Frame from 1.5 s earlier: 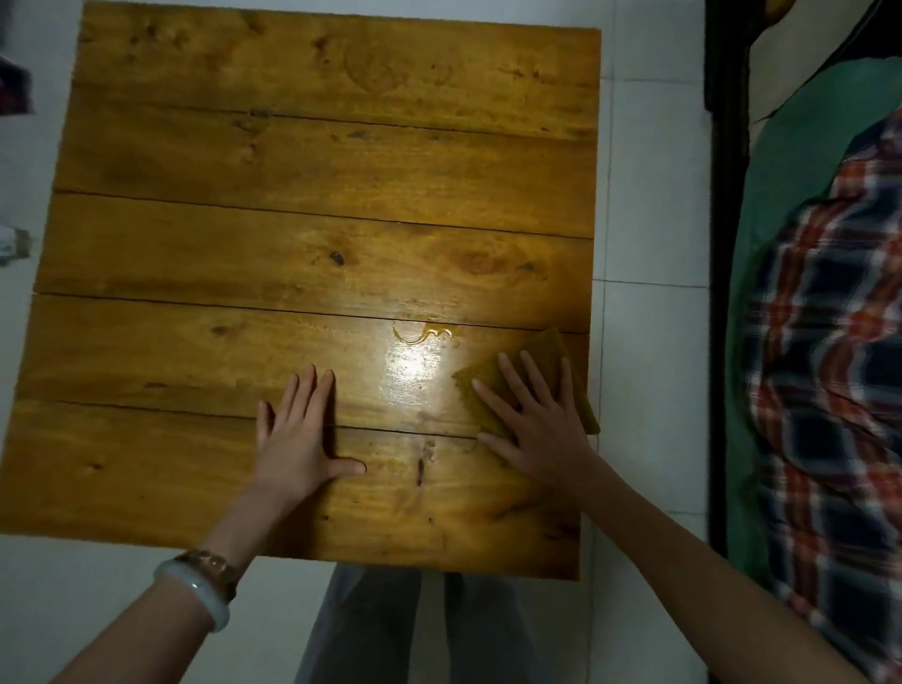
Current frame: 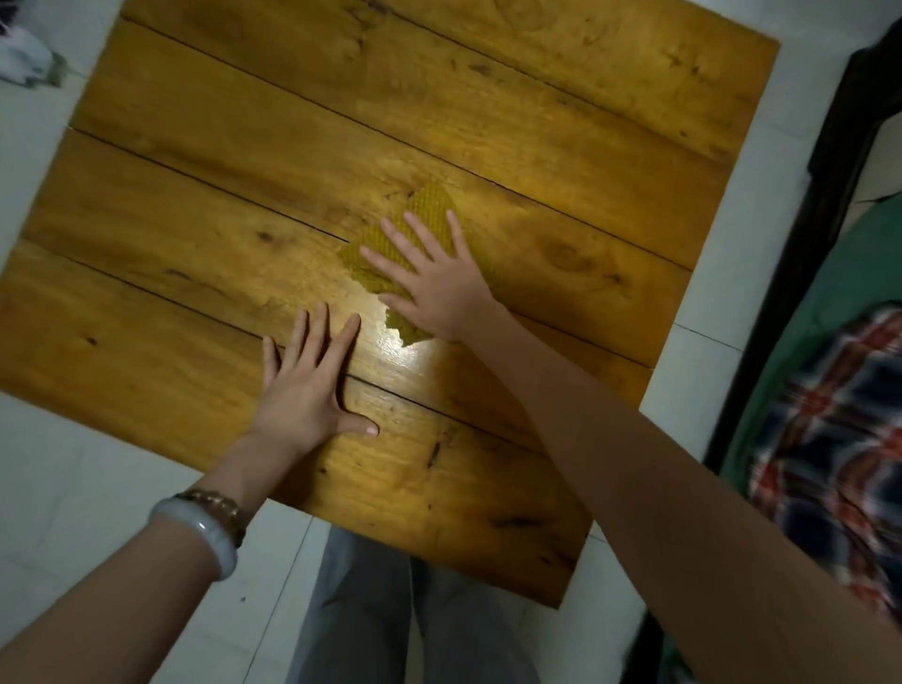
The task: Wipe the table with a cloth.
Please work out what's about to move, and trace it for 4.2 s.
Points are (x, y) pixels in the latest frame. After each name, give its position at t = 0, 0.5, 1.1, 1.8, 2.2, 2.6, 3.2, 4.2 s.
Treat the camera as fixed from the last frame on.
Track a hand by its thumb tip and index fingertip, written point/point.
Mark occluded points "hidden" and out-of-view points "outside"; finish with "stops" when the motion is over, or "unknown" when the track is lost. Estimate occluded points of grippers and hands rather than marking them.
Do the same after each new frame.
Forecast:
yellow textured cloth: (416, 262) (505, 344) (470, 395) (429, 346) (439, 339) (542, 348) (484, 324) (351, 279)
left hand: (384, 433)/(350, 309) (381, 432)/(339, 302) (366, 446)/(295, 332) (352, 453)/(275, 346) (351, 453)/(281, 346) (334, 467)/(282, 346) (332, 469)/(280, 348) (333, 467)/(268, 354)
right hand: (380, 292)/(373, 247) (465, 365)/(457, 317) (447, 435)/(421, 390) (410, 394)/(383, 352) (395, 373)/(393, 320) (496, 376)/(486, 326) (446, 347)/(437, 297) (312, 317)/(306, 267)

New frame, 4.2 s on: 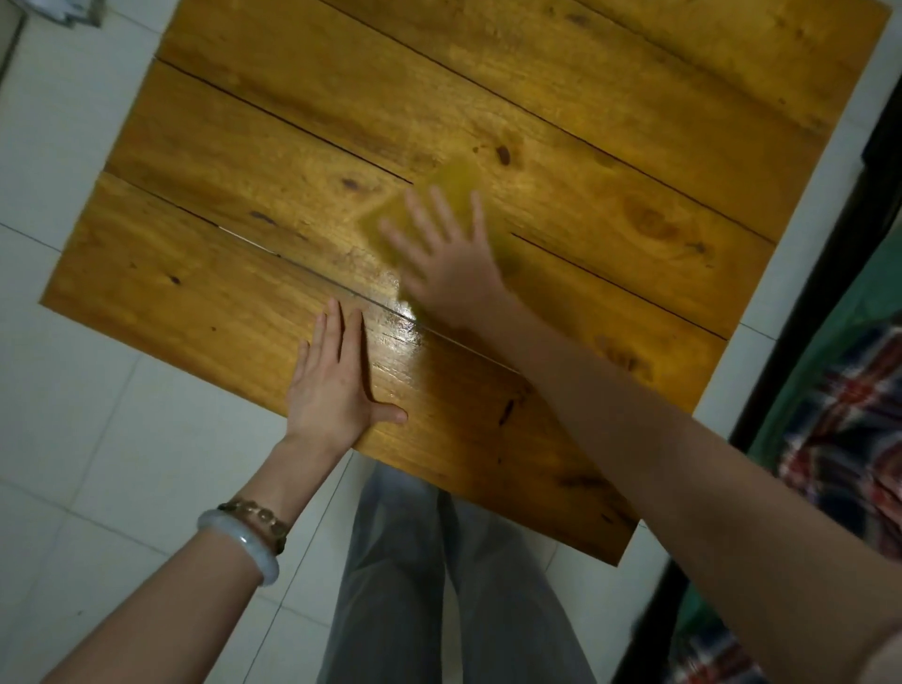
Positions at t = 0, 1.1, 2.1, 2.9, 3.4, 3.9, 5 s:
yellow textured cloth: (435, 234) (567, 256) (459, 290) (537, 317) (549, 323) (645, 236) (809, 28)
left hand: (411, 419)/(352, 304) (411, 415)/(351, 307) (411, 419)/(349, 309) (480, 336)/(452, 289) (521, 295)/(501, 301) (623, 208)/(623, 209) (752, 23)/(741, 7)
right hand: (396, 269)/(390, 219) (521, 276)/(517, 225) (431, 342)/(415, 294) (575, 322)/(586, 302) (594, 332)/(594, 336) (700, 245)/(708, 241) (867, 75)/(868, 59)

